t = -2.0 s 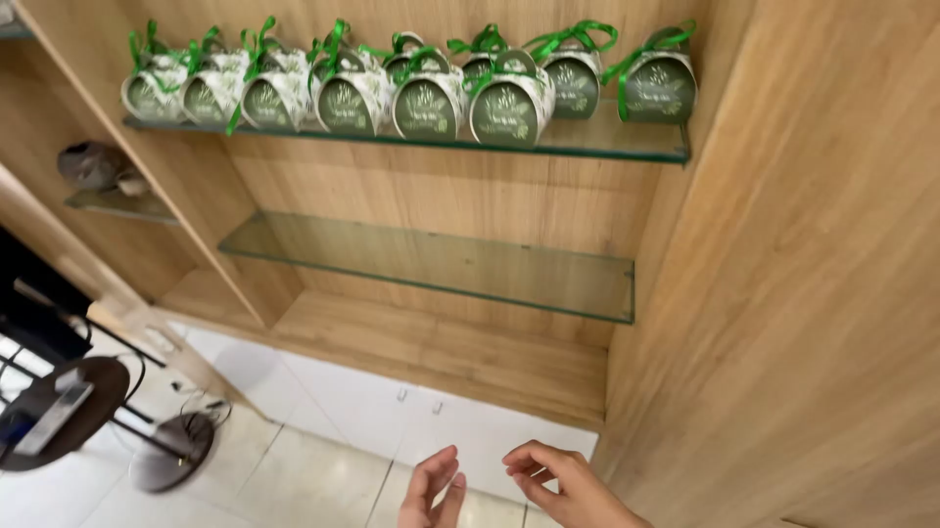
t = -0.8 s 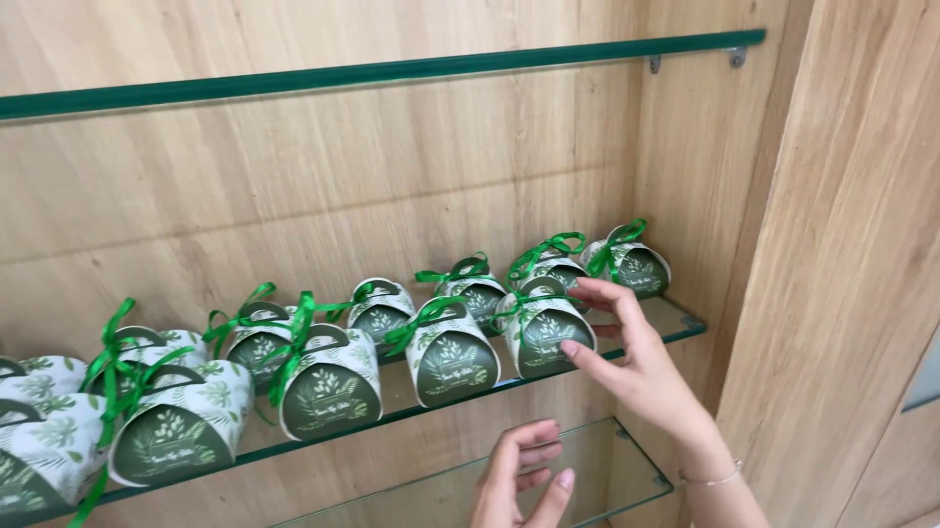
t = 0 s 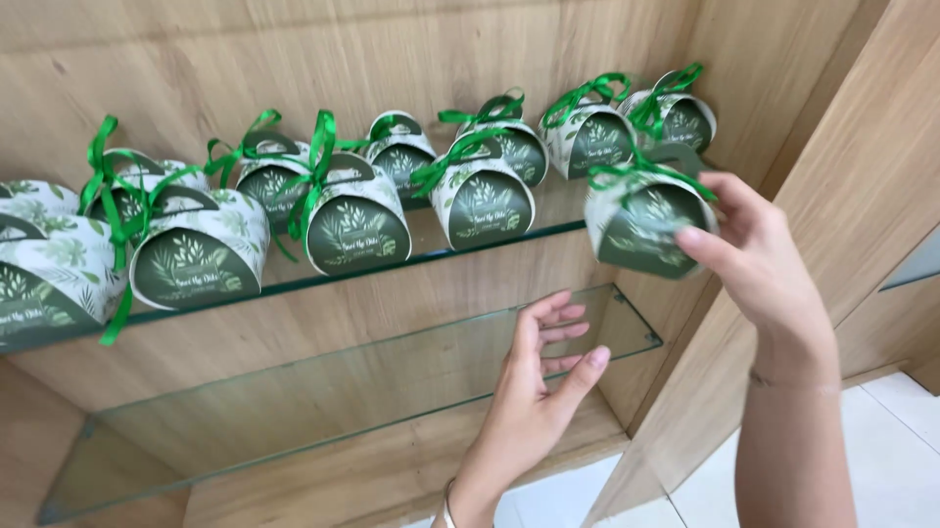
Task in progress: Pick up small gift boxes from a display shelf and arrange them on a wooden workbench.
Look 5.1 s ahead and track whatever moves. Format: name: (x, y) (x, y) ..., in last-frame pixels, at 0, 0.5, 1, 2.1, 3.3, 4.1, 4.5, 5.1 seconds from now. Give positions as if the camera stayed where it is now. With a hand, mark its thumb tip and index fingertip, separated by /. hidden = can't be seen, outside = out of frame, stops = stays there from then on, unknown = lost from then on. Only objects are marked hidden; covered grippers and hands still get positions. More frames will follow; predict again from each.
green and white gift box with ribbon: (649, 219) (648, 402) (648, 430) (666, 481) outside outside outside outside
left hand: (601, 354)/(569, 298) (634, 417)/(604, 366) (628, 442)/(592, 389) (656, 519)/(619, 435) outside outside outside outside
right hand: (679, 232)/(680, 186) (716, 451)/(672, 360) (649, 474)/(625, 439) outside/(707, 527) outside outside outside outside

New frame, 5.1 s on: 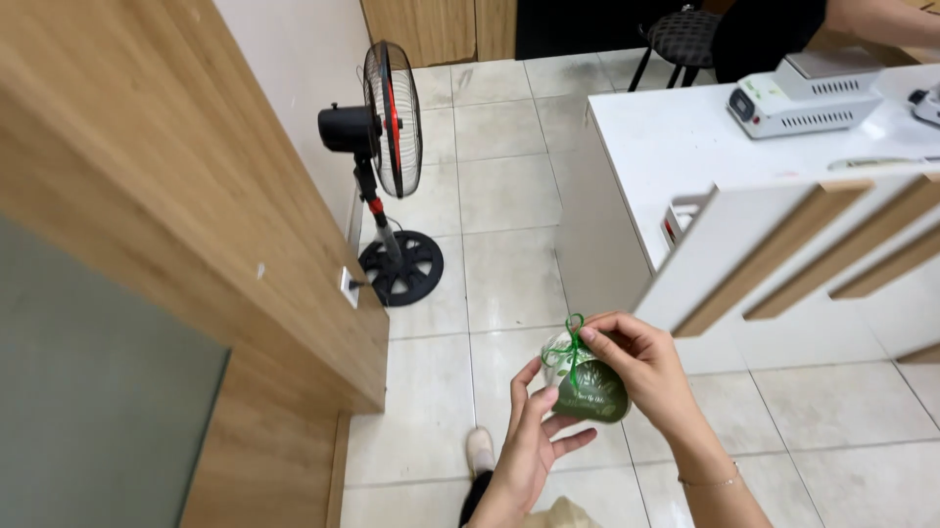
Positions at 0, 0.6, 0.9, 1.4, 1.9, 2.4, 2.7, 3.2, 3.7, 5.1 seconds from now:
green and white gift box with ribbon: (585, 380) (525, 142) (525, 65) (521, 5) outside outside outside outside outside outside
left hand: (548, 394)/(552, 365) (508, 129)/(513, 133) (515, 54)/(515, 62) outside/(521, 6) outside outside outside outside outside outside
right hand: (591, 334)/(580, 332) (528, 116)/(525, 122) (526, 45)/(526, 51) outside outside outside outside outside outside outside

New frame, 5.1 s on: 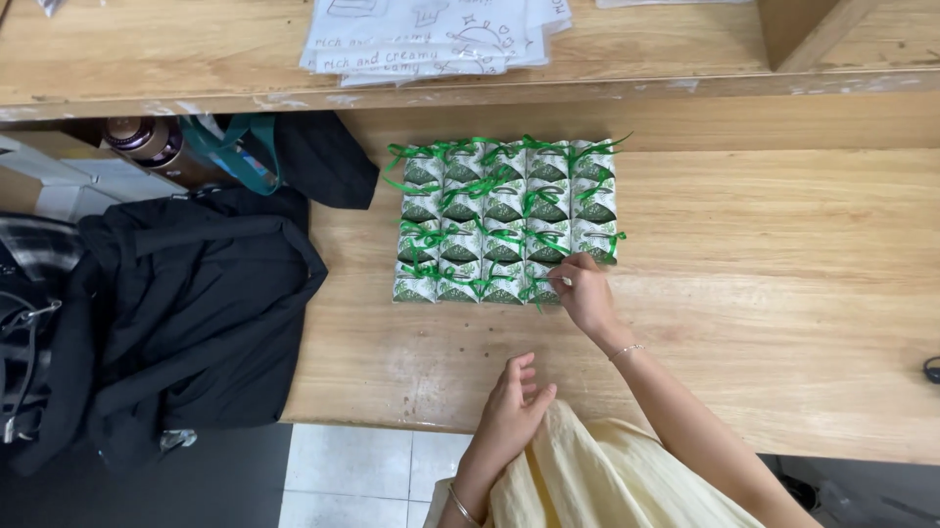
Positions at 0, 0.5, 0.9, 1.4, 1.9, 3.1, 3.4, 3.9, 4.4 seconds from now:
left hand: (553, 389)/(528, 355) (547, 376)/(524, 348) (532, 366)/(514, 349) (477, 459)/(454, 449) outside outside outside outside outside
right hand: (554, 281)/(550, 274) (570, 296)/(566, 276) (571, 354)/(563, 345) (513, 387)/(503, 385) outside outside outside outside outside

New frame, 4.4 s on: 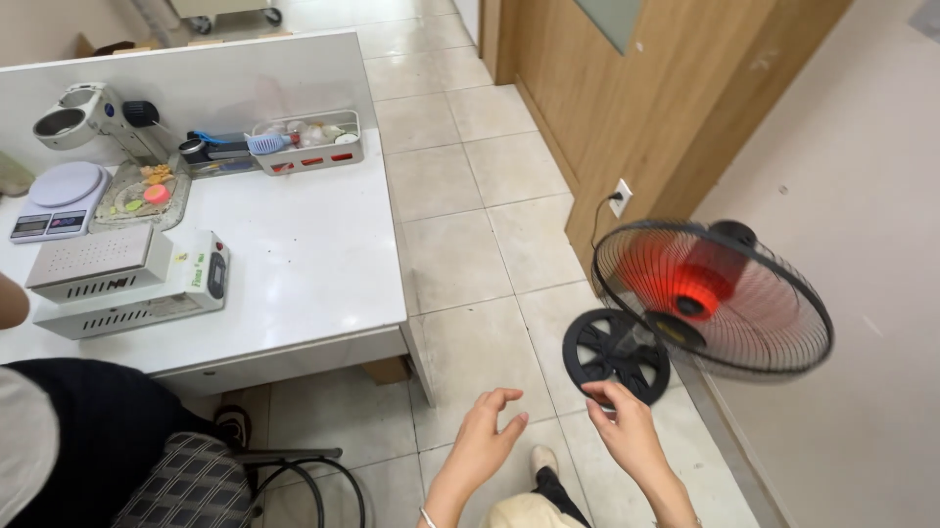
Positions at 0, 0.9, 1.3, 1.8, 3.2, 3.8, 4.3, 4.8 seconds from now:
left hand: (523, 417)/(519, 398) (464, 134)/(459, 134) (454, 62)/(451, 63) (441, 2)/(437, 7) outside outside outside outside
right hand: (589, 401)/(586, 386) (518, 140)/(514, 139) (496, 87)/(494, 87) outside outside outside outside outside

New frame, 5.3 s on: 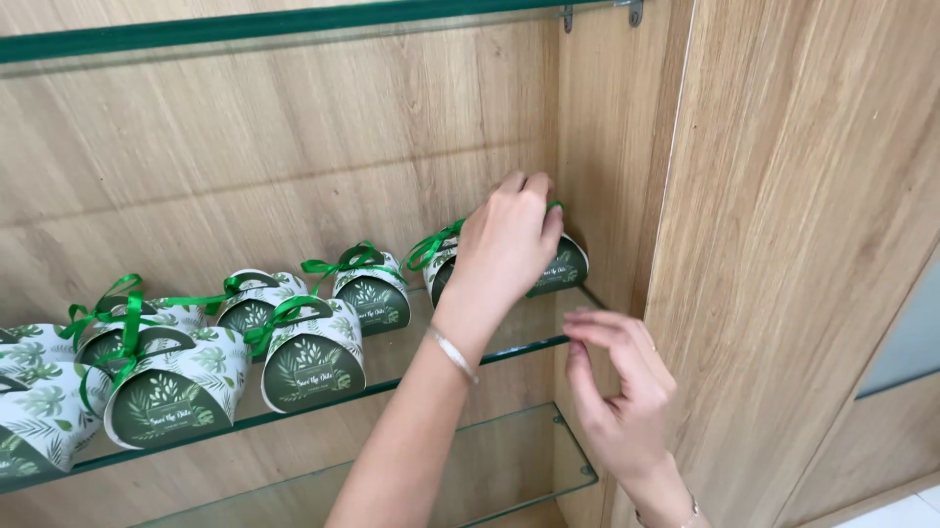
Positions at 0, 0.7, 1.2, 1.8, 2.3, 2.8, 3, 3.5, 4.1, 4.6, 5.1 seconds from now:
green and white gift box with ribbon: (554, 260) (597, 329) outside outside outside outside outside outside outside outside outside
left hand: (555, 207)/(545, 194) (581, 263)/(583, 248) outside/(642, 500) outside outside outside outside outside outside outside outside
right hand: (580, 346)/(573, 331) (612, 408)/(628, 372) outside outside outside outside outside outside outside outside outside

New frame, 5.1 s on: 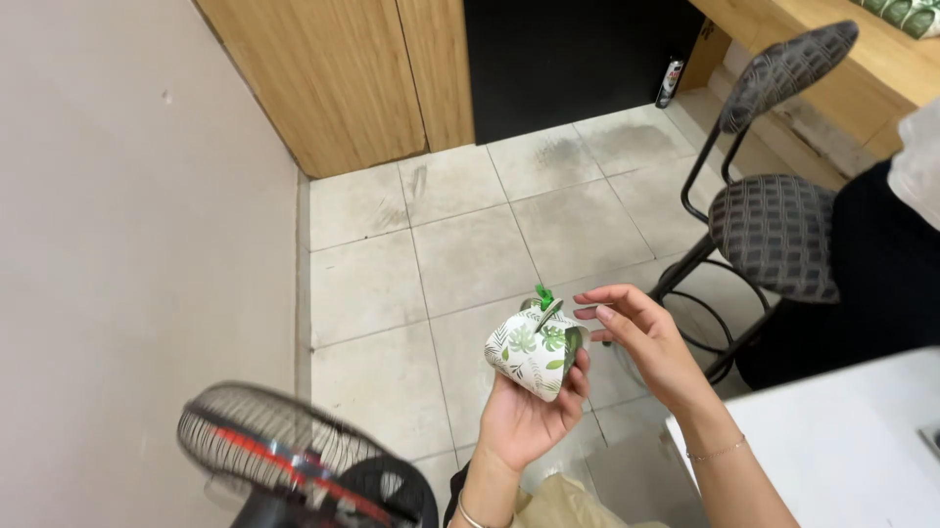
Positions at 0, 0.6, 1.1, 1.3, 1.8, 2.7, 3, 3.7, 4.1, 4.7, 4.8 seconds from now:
green and white gift box with ribbon: (535, 351) (535, 115) (612, 45) (633, 19) outside outside outside outside outside outside outside
left hand: (513, 339)/(565, 334) (520, 120)/(549, 115) (585, 41)/(578, 42) (623, 30)/(619, 21) outside outside (889, 4)/(888, 13) outside/(887, 1) outside/(883, 1) outside outside
right hand: (604, 309)/(587, 298) (551, 81)/(544, 90) (633, 22)/(625, 30) outside outside outside outside outside outside outside outside

